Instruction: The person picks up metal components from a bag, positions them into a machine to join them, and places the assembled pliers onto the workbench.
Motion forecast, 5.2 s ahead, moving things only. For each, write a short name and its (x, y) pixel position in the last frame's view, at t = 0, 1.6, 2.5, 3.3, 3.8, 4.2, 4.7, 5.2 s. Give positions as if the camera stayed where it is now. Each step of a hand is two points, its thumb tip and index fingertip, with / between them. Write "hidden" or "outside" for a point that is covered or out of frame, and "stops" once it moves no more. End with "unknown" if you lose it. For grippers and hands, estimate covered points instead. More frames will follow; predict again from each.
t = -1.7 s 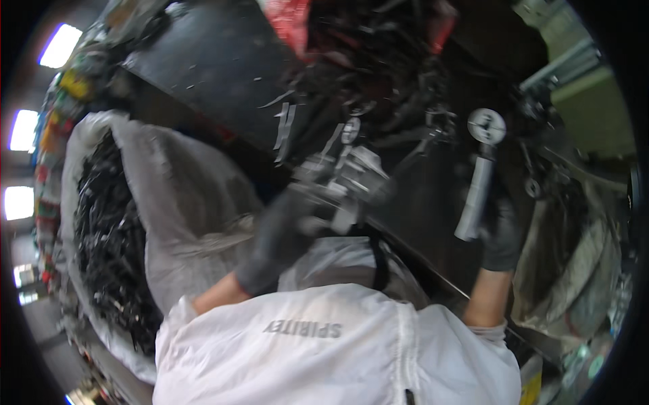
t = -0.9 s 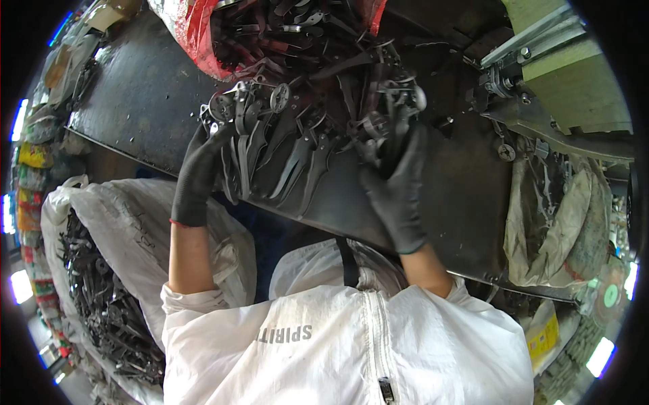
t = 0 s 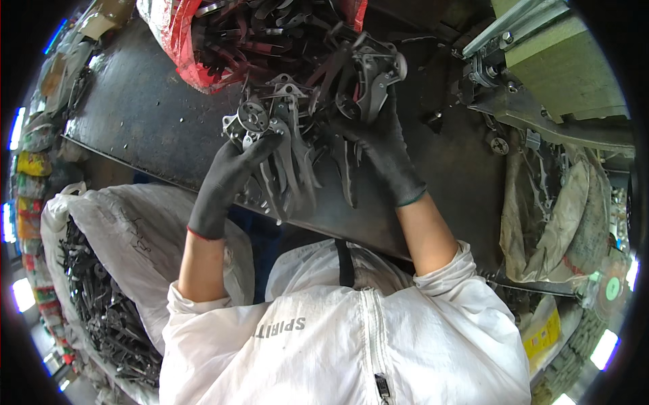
pliers body with round disc 1: hidden hidden (562, 190) (465, 122) (460, 118) (464, 126) (403, 150) (403, 150)
metal lever handle 1: hidden hidden (436, 127) (476, 117) (474, 146) (482, 160) (469, 176) (453, 193)
metal lever handle 2: hidden hidden hidden hidden hidden outside (495, 163) (454, 135)
left hand: (274, 139)/(277, 135) (177, 206)/(177, 182) (407, 119)/(396, 123) (444, 114)/(437, 122) outside (308, 3)/outside (443, 156)/(440, 146) (417, 132)/(411, 139)

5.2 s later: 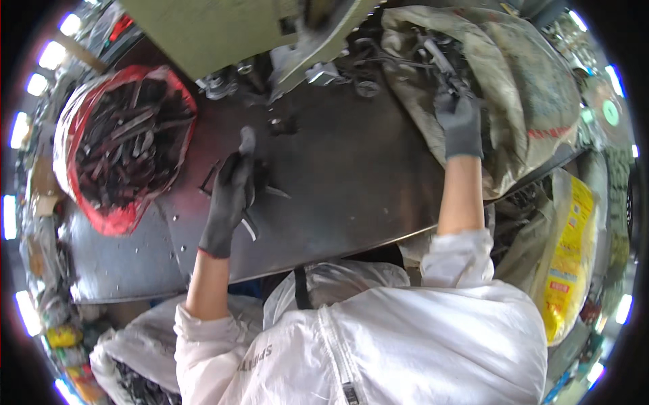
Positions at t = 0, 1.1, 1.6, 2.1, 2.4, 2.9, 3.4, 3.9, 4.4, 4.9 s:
pliers body with round disc 2: (444, 69) (266, 118) (275, 125) (246, 183) stops
metal lever handle 2: (246, 147) (232, 159) (252, 164) (226, 195) (212, 213) stops
pliers body with round disc 3: hidden hidden hidden hidden (403, 58) (261, 121) (262, 120) (245, 123) (254, 121) (177, 187)
metal lever handle 3: hidden hidden (152, 134) (277, 131) (236, 150) (258, 129) (262, 148) (267, 157) (248, 154) hidden
metal lever handle 4: hidden hidden hidden hidden hidden hidden hidden hidden (172, 143) (244, 141)
left hand: (248, 158)/(256, 163) (124, 131)/(120, 126) (143, 140)/(153, 124) (272, 142)/(279, 142) (237, 149)/(244, 150) (252, 132)/(259, 130) (228, 127)/(224, 124) (167, 120)/(162, 120) (162, 146)/(170, 133) (248, 148)/(253, 144)
right hand: (447, 80)/(442, 74) (286, 129)/(284, 124) (290, 139)/(286, 129) (325, 121)/(316, 111) (402, 88)/(407, 74) (292, 129)/(286, 117) (292, 136)/(289, 122) (287, 141)/(285, 126) (282, 144)/(279, 133) (326, 66)/(334, 53)

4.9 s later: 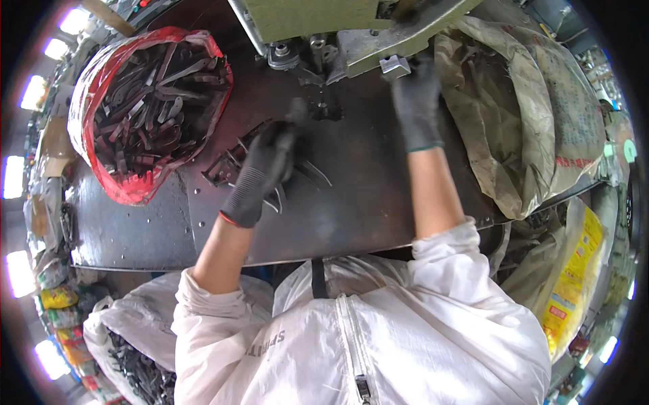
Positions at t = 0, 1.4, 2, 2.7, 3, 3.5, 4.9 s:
pliers body with round disc 4: hidden (331, 95) (326, 103) (289, 167) (289, 167) (289, 167) hidden
metal lever handle 4: (295, 119) (310, 130) (308, 139) hidden hidden hidden hidden
pliers body with round disc 5: hidden hidden hidden (353, 82) (347, 102) (338, 101) (249, 143)
metal lever handle 5: hidden hidden (201, 79) (301, 107) (313, 105) (314, 96) hidden
pliers body with round disc 6: (417, 86) (417, 86) (417, 86) (417, 86) (417, 86) (417, 86) (413, 68)
left hand: (301, 128)/(303, 124) (218, 66)/(223, 55) (196, 70)/(199, 52) (298, 120)/(303, 121) (307, 105)/(310, 103) (314, 107)/(322, 116) (321, 132)/(329, 135)
right hand: (390, 60)/(400, 49) (338, 109)/(337, 106) (343, 120)/(340, 119) (367, 90)/(359, 76) (350, 107)/(341, 94) (338, 117)/(337, 106) (358, 68)/(357, 61)

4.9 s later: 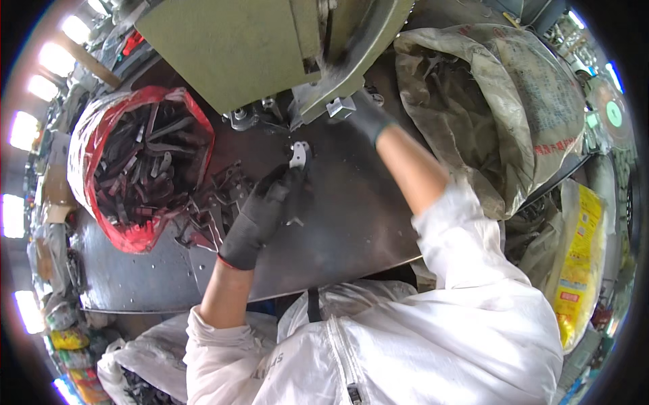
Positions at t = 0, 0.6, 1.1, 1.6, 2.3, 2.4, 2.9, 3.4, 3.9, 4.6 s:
pliers body with round disc 6: (371, 96) (313, 124) (297, 135) (293, 133) (296, 142) (295, 142) (256, 188) stops
metal lever handle 6: (297, 162) (280, 146) (282, 137) (284, 172) (285, 181) (286, 181) (260, 210) hidden hidden hidden
pliers body with round disc 7: hidden hidden hidden hidden hidden hidden hidden (335, 139) (319, 172) (323, 137)
metal lever handle 7: hidden hidden hidden hidden hidden hidden hidden (187, 134) (206, 132) (280, 144)
left hand: (292, 174)/(302, 174) (276, 153)/(281, 151) (289, 152)/(296, 152) (173, 153)/(165, 140) (179, 164)/(167, 159) (174, 160)/(163, 153) (181, 148)/(168, 138) (198, 132)/(177, 137) (211, 134)/(210, 131) (272, 153)/(277, 150)
right hand: (323, 104)/(322, 96) (331, 135)/(329, 123) (306, 155)/(305, 137) (307, 152)/(304, 138) (313, 165)/(309, 149) (315, 165)/(312, 148) (313, 95)/(313, 81) (348, 139)/(340, 118) (331, 152)/(303, 156) (328, 134)/(319, 125)

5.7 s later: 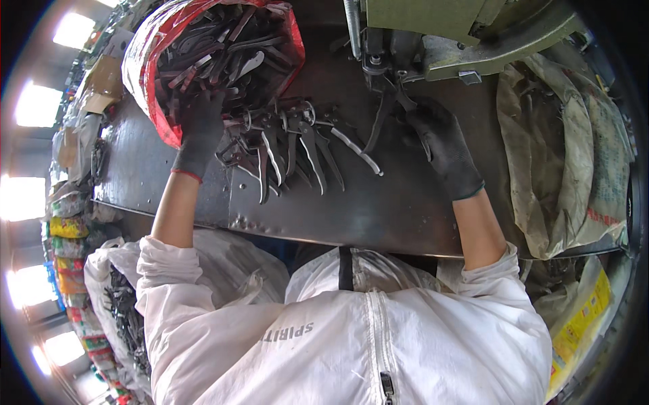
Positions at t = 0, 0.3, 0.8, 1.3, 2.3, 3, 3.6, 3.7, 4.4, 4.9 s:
pliers body with round disc 7: (396, 91) (399, 99) (413, 95) (401, 100) stops
metal lever handle 7: (378, 124) (385, 139) (347, 123) (385, 147) hidden hidden hidden hidden hidden hidden
pliers body with round disc 8: hidden hidden hidden hidden (532, 100) (463, 121) (424, 101) (407, 95) (388, 92) (394, 99)
metal lever handle 8: hidden hidden hidden hidden (467, 170) (393, 114) (381, 92) (378, 90) (363, 119) (371, 132)
left hand: (214, 106)/(222, 91) (223, 115)/(230, 93) (228, 113)/(224, 89) (212, 108)/(209, 98) (466, 173)/(482, 157) (386, 129)/(384, 115) (374, 94)/(379, 97) (376, 92)/(380, 92) (295, 64)/(289, 58) (260, 64)/(251, 57)
right hand: (411, 114)/(408, 102) (414, 126)/(408, 111) (406, 127)/(403, 111) (527, 78)/(544, 81) (544, 83)/(540, 76) (490, 123)/(491, 108) (428, 95)/(418, 92) (412, 106)/(407, 100) (400, 108)/(395, 98) (406, 120)/(400, 112)

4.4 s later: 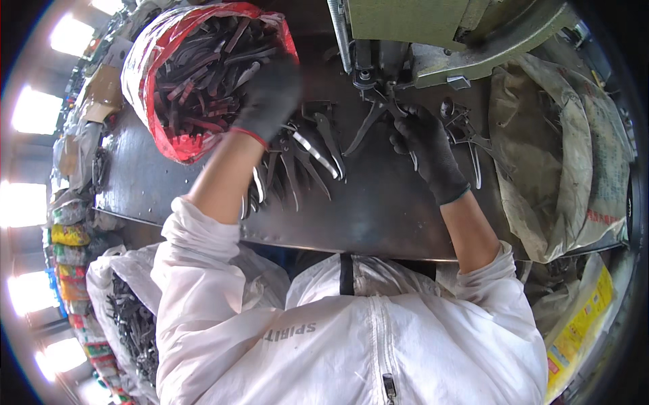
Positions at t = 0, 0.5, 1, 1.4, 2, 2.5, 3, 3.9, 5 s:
pliers body with round disc 8: (387, 103) (393, 110) (361, 104) hidden hidden hidden hidden hidden hidden
metal lever handle 8: (363, 130) (371, 142) hidden hidden hidden hidden hidden hidden hidden
pliers body with round disc 9: (477, 140) (477, 140) (477, 140) (459, 107) (400, 108) (394, 99) (390, 110) hidden hidden
metal lever handle 9: hidden hidden (404, 131) (370, 107) (375, 96) (367, 128) (363, 136) hidden hidden
pliers body with round disc 10: (473, 154) (473, 154) (473, 154) (473, 154) (473, 154) (473, 154) (473, 154) (417, 107) (392, 101)
metal lever handle 10: hidden hidden hidden hidden hidden hidden (288, 86) (383, 105) (365, 126)
left hand: (297, 75)/(292, 69) (264, 74)/(255, 67) (385, 143)/(392, 120) (360, 114)/(359, 113) (371, 115)/(371, 113) (267, 55)/(270, 48) (282, 94)/(281, 77) (372, 113)/(371, 110) (198, 89)/(193, 86)
right hand: (399, 119)/(395, 109) (405, 131)/(400, 122) (419, 139)/(418, 112) (473, 128)/(475, 112) (406, 121)/(404, 115) (407, 108)/(404, 108) (399, 126)/(397, 126) (421, 109)/(413, 103) (406, 119)/(402, 104)

